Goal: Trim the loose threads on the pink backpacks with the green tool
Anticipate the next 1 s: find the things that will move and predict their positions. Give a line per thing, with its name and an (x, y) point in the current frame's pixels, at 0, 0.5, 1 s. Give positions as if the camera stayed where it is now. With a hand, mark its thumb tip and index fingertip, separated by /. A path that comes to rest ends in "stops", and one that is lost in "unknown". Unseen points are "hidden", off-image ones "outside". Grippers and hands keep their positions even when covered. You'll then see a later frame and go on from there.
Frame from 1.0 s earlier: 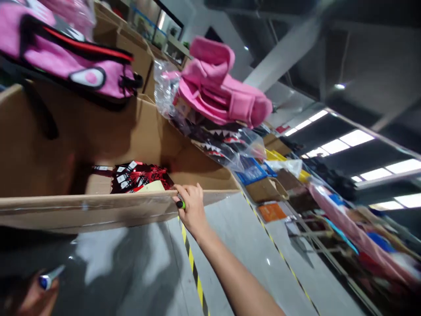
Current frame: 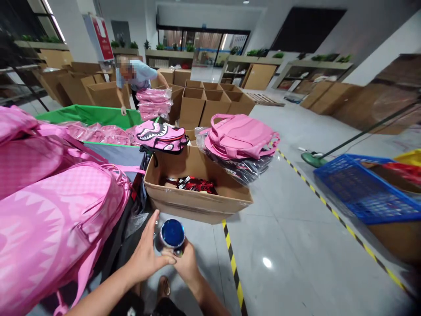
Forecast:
green pen-shaped tool: (187, 246) (182, 261) outside
clear bottle with blue and silver cap: (171, 236) (154, 256) (142, 299)
left hand: (173, 257)/(158, 216) (158, 268)/(153, 240) (156, 310)/(151, 275)

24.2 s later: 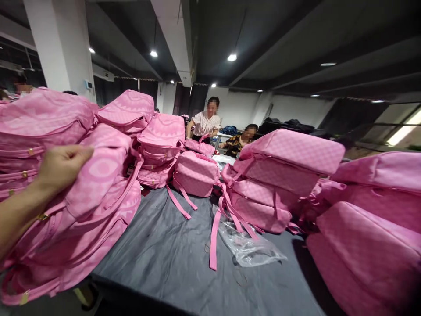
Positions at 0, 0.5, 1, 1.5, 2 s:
green pen-shaped tool: hidden hidden outside (188, 274) (216, 297)
pink backpack: hidden hidden (140, 278) (159, 277) (164, 274)

